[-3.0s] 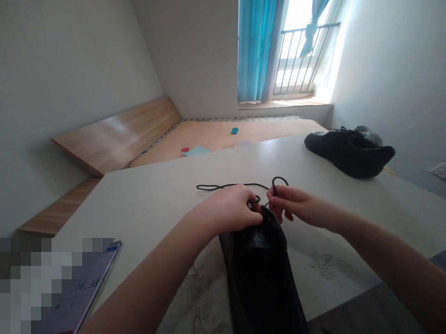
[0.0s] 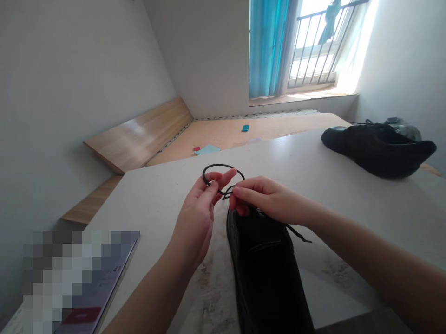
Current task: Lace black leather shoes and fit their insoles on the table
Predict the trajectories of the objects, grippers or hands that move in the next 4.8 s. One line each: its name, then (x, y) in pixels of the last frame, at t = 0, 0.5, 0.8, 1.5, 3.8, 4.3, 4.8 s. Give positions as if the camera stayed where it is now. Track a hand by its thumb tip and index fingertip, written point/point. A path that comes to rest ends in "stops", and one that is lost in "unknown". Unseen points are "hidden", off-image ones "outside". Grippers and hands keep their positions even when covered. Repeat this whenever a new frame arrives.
black leather shoe: (265, 269) (267, 263) (266, 263) (268, 262) (253, 269) (245, 259) (250, 258)
black shoelace: (229, 190) (229, 180) (223, 210) (228, 189) (237, 193) (228, 188) (232, 190)
left hand: (219, 180)/(220, 182) (229, 196)/(227, 208) (221, 209)/(213, 223) (228, 218)/(229, 228) (237, 203)/(254, 215) (230, 197)/(232, 219) (235, 199)/(239, 216)
right hand: (230, 191)/(232, 212) (229, 196)/(230, 213) (241, 213)/(229, 216) (248, 219)/(240, 219) unknown

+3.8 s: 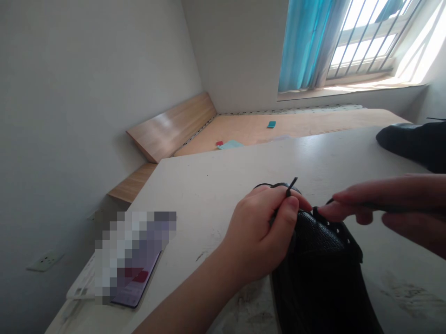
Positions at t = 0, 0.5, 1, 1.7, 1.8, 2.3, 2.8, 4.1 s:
black leather shoe: (322, 269) (308, 258) (312, 257) (314, 261) (315, 260) (312, 259) (317, 260) (349, 277)
black shoelace: (291, 187) (278, 181) (282, 183) (285, 191) (261, 182) (296, 206) (299, 219) (271, 194)
left hand: (294, 197)/(311, 213) (280, 191)/(281, 214) (285, 194)/(288, 211) (295, 203)/(305, 226) (297, 205)/(308, 226) (289, 193)/(296, 186) (298, 196)/(301, 192) (262, 173)/(264, 184)

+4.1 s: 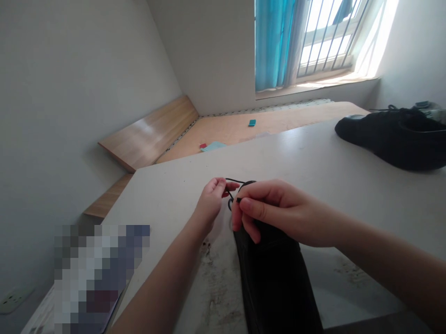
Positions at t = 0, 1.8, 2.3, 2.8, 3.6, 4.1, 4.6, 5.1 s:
black leather shoe: (273, 269) (274, 285) (275, 282) (271, 281) (269, 259) stops
black shoelace: (231, 195) hidden hidden (267, 154) (245, 166) (245, 172) (251, 174) (247, 194)
left hand: (228, 174)/(233, 184) (271, 226)/(274, 206) (275, 225)/(274, 204) (280, 230)/(277, 194) (234, 183)/(251, 195) (232, 182)/(239, 190) (222, 184)/(224, 190) (223, 184)/(225, 190)

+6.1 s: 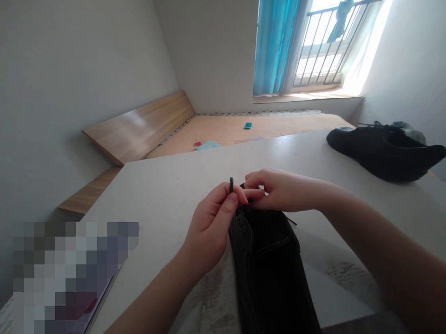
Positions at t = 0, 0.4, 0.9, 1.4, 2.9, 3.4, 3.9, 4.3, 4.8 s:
black leather shoe: (268, 263) (268, 263) (268, 263) (268, 263) (268, 263) (268, 263) (268, 263) (284, 263) (284, 269)
black shoelace: (233, 186) (240, 180) (246, 186) (238, 187) (241, 189) (279, 203) (292, 213) stops
left hand: (238, 190)/(245, 207) (237, 189)/(244, 207) (226, 181)/(234, 197) (222, 190)/(226, 180) (210, 171)/(219, 205) (213, 180)/(215, 196) (235, 198)/(236, 194) (272, 249)/(273, 234) (267, 216)/(270, 215)
right hand: (247, 207)/(262, 202) (240, 193)/(237, 196) (253, 186)/(228, 151) (254, 197)/(231, 174) (241, 195)/(248, 205) unknown

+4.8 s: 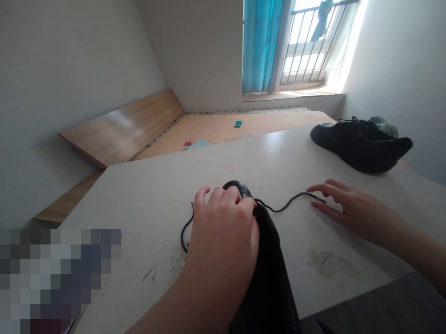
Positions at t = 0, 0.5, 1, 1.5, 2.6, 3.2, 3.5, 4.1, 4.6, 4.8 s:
black leather shoe: (268, 264) (267, 265) (253, 260) (253, 259) (252, 257) (250, 258) (249, 259) (249, 270) (247, 262) (248, 263)
black shoelace: (279, 210) (286, 214) (287, 230) (280, 221) (243, 198) (270, 192) (251, 203) (201, 213) (209, 190) (211, 189)
left hand: (251, 213)/(254, 212) (255, 209)/(255, 221) (165, 176)/(163, 185) (238, 197)/(238, 203) (234, 185)/(236, 195) (235, 204)/(218, 218) (225, 193)/(218, 217) (177, 156)/(182, 166) (204, 206)/(204, 220) (211, 226)/(213, 246)
right hand: (311, 203)/(309, 197) (315, 199)/(317, 202) (323, 214)/(314, 218) (287, 217)/(286, 223) (269, 214)/(250, 196) unknown

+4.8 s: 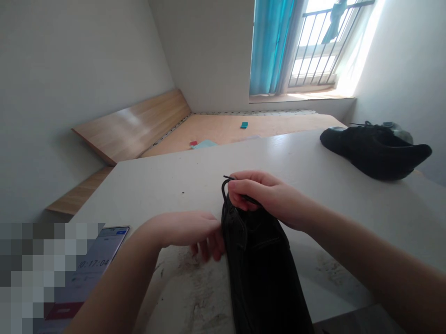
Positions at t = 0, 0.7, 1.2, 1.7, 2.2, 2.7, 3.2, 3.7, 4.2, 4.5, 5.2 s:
black leather shoe: (260, 263) (260, 261) (259, 261) (261, 262) (260, 262) (261, 263) (262, 264) (264, 265) (260, 262) (261, 260) (275, 272)
black shoelace: (224, 187) (224, 190) (239, 198) (225, 189) (230, 191) (240, 199) (247, 206) (245, 208) (233, 182) (284, 189) (302, 183)
left hand: (220, 225)/(221, 245) (197, 189)/(197, 173) (233, 184)/(241, 182) (222, 178)/(218, 198) (232, 197)/(222, 216) (226, 210)/(213, 221) (223, 224)/(213, 231) (232, 219)/(220, 229) (212, 202)/(231, 193) (227, 207)/(249, 205) (285, 232)/(307, 234)
right hand: (225, 187)/(244, 205) (225, 187)/(244, 205) (219, 209)/(227, 218) (228, 189)/(240, 197) (225, 199)/(248, 198) (230, 212)/(245, 211) (239, 220)/(241, 220) (242, 218)/(244, 222) (240, 190)/(255, 197) (307, 110)/(310, 156) (318, 105)/(323, 132)

